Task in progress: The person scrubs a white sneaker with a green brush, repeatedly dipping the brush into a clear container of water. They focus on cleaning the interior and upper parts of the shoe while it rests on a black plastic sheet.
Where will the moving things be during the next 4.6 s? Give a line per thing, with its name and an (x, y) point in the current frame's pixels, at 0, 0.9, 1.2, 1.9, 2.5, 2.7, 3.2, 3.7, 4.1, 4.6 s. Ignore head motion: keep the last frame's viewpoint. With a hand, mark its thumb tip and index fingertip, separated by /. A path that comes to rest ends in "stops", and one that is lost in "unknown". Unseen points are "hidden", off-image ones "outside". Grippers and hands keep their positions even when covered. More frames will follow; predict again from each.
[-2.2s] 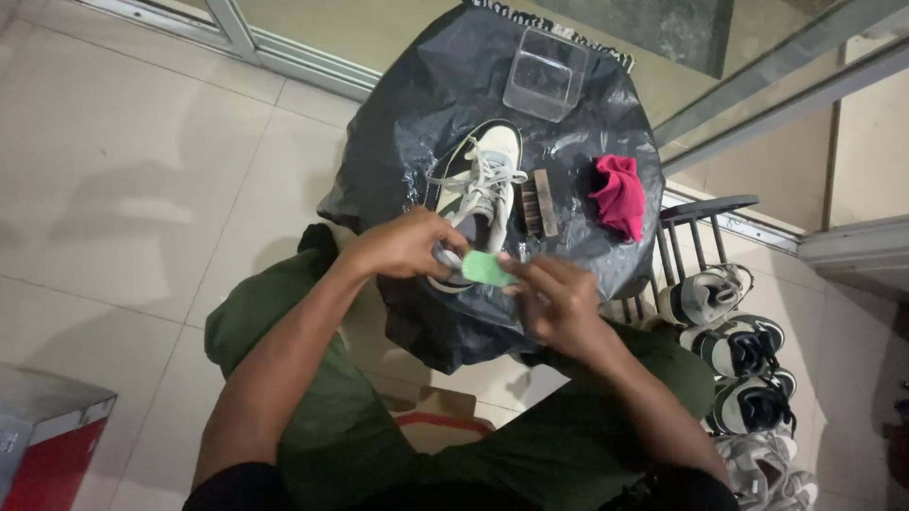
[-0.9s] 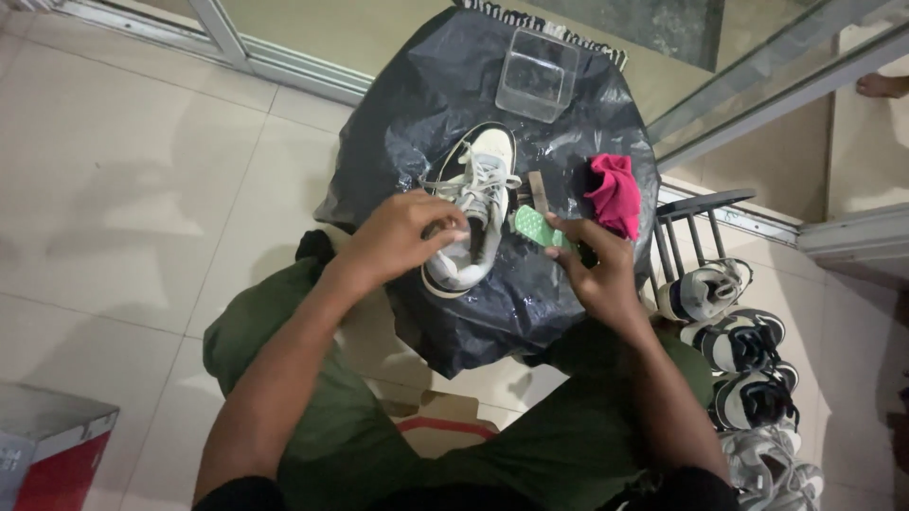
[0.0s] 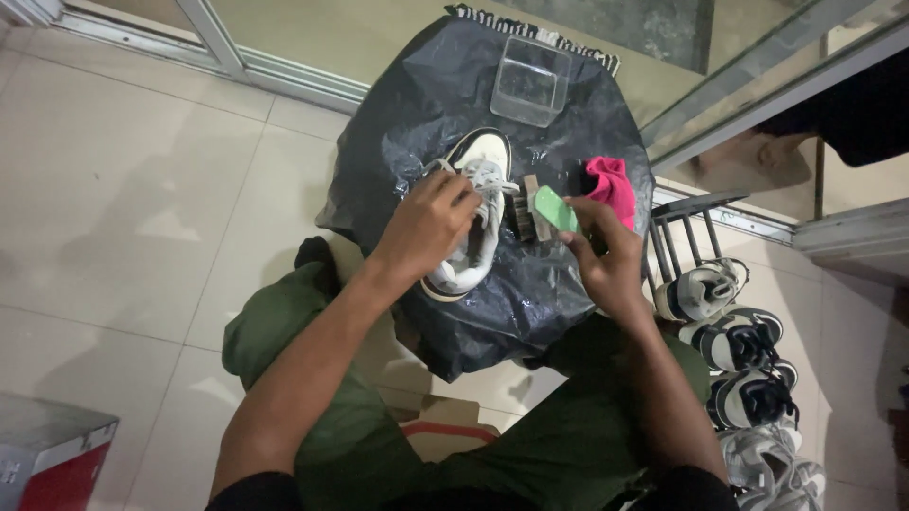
green scrub brush: (561, 214) (543, 215) (538, 234) (504, 265) (509, 248) (531, 223) (557, 182) (529, 161) (503, 163) (525, 151)
left hand: (469, 211)/(476, 203) (490, 277)/(472, 251) (495, 274)/(477, 252) (474, 296)/(479, 234) (483, 297)/(483, 240) (494, 286)/(485, 240) (465, 222)/(480, 211) (476, 219)/(504, 209) (481, 216)/(505, 202) (474, 212)/(494, 198)
right hand: (560, 231)/(565, 204) (545, 231)/(552, 202) (529, 250)/(540, 227) (511, 278)/(514, 270) (528, 260)/(522, 248) (546, 243)/(543, 232) (556, 201)/(568, 178) (535, 183)/(530, 163) (519, 181)/(511, 177) (540, 180)/(532, 162)

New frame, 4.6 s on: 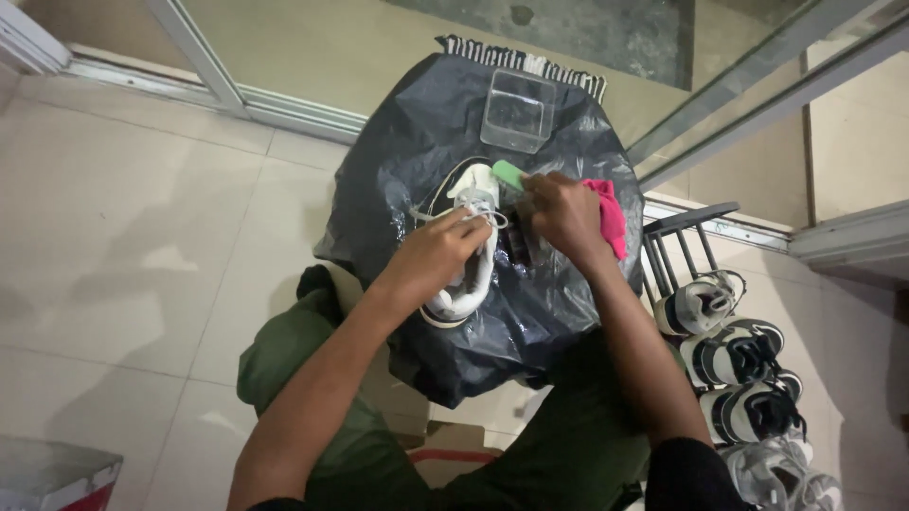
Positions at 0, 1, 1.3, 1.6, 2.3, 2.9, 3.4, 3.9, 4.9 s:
white and black sneaker: (460, 243) (457, 237) (457, 237) (460, 235) (415, 233) (419, 244) stops
green scrub brush: (516, 179) (514, 103) (517, 106) (532, 97) (572, 185) (530, 233) (487, 248) (482, 234) (504, 221)
left hand: (468, 241)/(487, 227) (468, 244)/(484, 226) (467, 236)/(484, 231) (464, 227)/(472, 230) (396, 209)/(380, 219) (453, 252)/(450, 230) (445, 261)/(448, 241) stops
right hand: (532, 206)/(523, 189) (524, 121)/(527, 110) (533, 119)/(535, 120) (543, 113)/(542, 103) (583, 198)/(578, 191) (531, 256)/(532, 226) (502, 274)/(496, 264) (507, 263)/(496, 247) (517, 264)/(510, 221)

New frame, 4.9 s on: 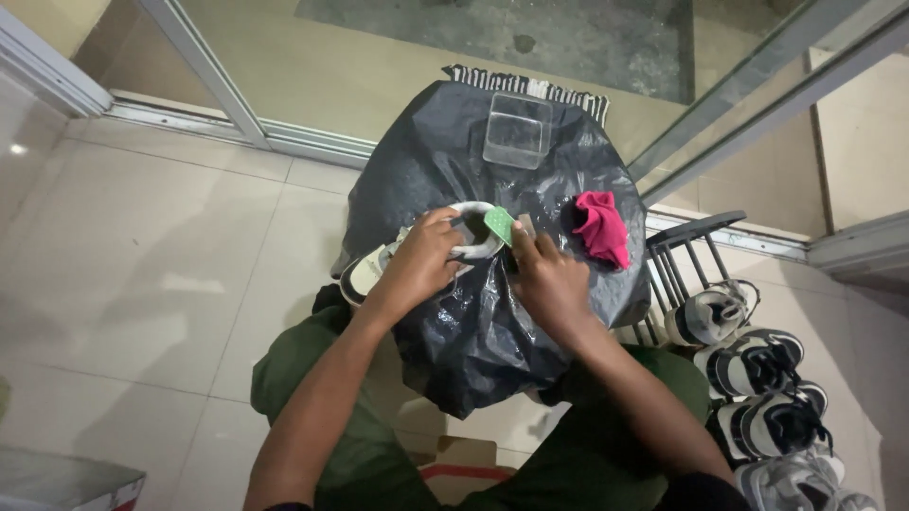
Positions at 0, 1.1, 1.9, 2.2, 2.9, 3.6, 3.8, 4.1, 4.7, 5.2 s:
green scrub brush: (504, 229) (482, 204) (495, 214) (502, 220) (505, 224) (506, 234) (488, 201) (504, 233) (496, 250) (481, 251)
left hand: (457, 266)/(458, 250) (478, 264)/(476, 255) (477, 264)/(476, 231) (481, 264)/(462, 203) (480, 264)/(457, 207) stops
right hand: (518, 269)/(510, 228) (502, 237)/(485, 208) (508, 249)/(495, 221) (507, 253)/(502, 230) (511, 256)/(504, 237) (516, 269)/(508, 245) (502, 230)/(493, 211) (515, 272)/(502, 240) (514, 286)/(500, 265) (486, 273)/(483, 262)

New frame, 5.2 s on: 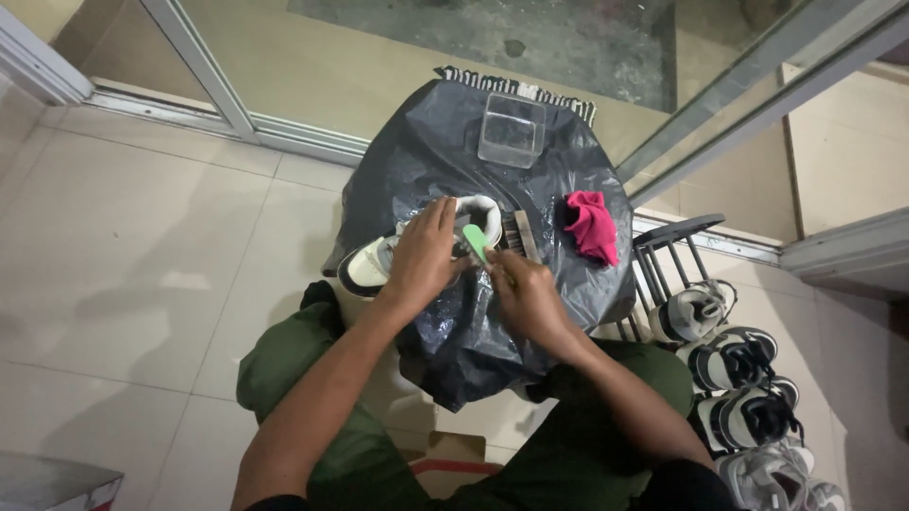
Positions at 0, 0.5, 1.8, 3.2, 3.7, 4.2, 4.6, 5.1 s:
green scrub brush: (480, 247) (491, 245) (501, 233) (488, 248) (501, 234) (481, 247) (476, 248) (490, 239)
left hand: (474, 263)/(455, 202) (455, 254)/(460, 241) (449, 251)/(456, 242) stops
right hand: (485, 268)/(481, 258) (501, 283)/(487, 257) (510, 270)/(496, 239) (502, 298)/(489, 257) (516, 273)/(501, 239) (489, 276)/(483, 267) (482, 272)/(476, 261) (503, 280)/(494, 249)

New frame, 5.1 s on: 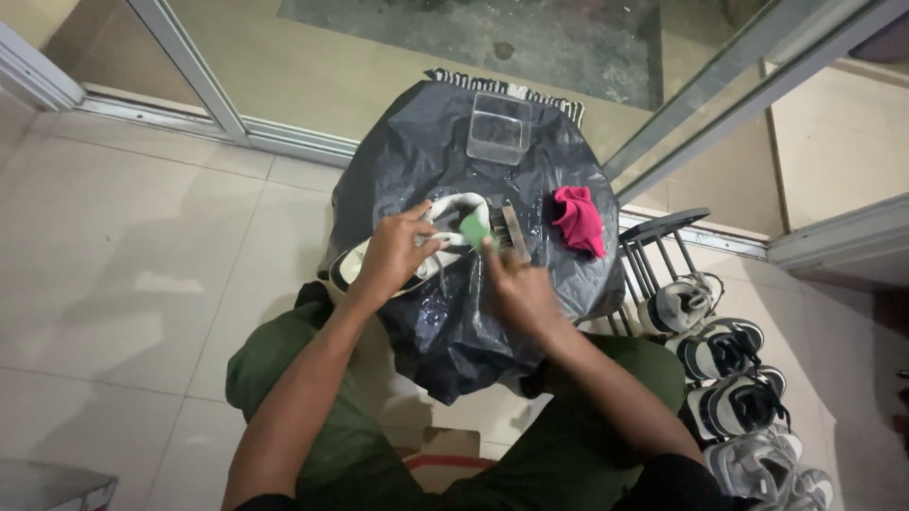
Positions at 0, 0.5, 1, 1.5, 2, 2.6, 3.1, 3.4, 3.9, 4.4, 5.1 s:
white and black sneaker: (413, 246) (413, 246) (413, 244) (412, 246) (415, 245) (416, 247) (439, 236) (431, 242) (440, 242) (432, 245) (431, 250)
green scrub brush: (477, 233) (488, 224) (460, 241) (457, 238) (464, 240) (503, 217) (554, 191) (548, 196) (522, 129) (492, 127) (513, 127)
left hand: (440, 245)/(440, 236) (440, 247)/(440, 237) (438, 243)/(439, 235) (435, 245)/(439, 236) (437, 244)/(439, 238) (445, 247)/(445, 240) (444, 231)/(442, 240) (441, 234)/(435, 242) (441, 239)/(432, 247) (432, 242)/(426, 255) (453, 264)/(434, 235)
right hand: (491, 273)/(481, 243) (493, 263)/(484, 233) (471, 262)/(465, 253) (469, 255)/(464, 250) (472, 267)/(466, 253) (510, 252)/(503, 226) (549, 216)/(553, 207) (546, 219)/(548, 206) (526, 147)/(520, 137) (506, 137)/(508, 140) (521, 135)/(522, 132)

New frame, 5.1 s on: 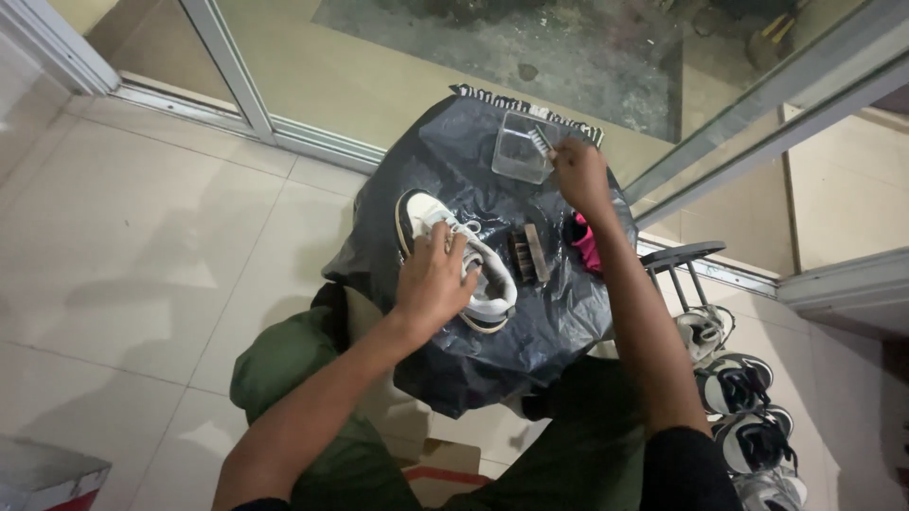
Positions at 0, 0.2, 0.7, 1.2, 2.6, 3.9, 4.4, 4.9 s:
green scrub brush: (544, 146) (553, 158) (526, 249) (511, 261) (497, 236) (510, 270) (493, 234) (511, 267)
left hand: (475, 275)/(460, 245) (465, 267)/(463, 254) (463, 250)/(475, 238) (481, 243)/(489, 235) (475, 244)/(475, 241) (482, 237)/(483, 233) stops
right hand: (552, 154)/(552, 152) (561, 173)/(558, 170) (530, 269)/(525, 242) (525, 275)/(520, 259) (511, 259)/(503, 241) (532, 303)/(520, 279) (512, 262)/(500, 234) (536, 297)/(518, 270)

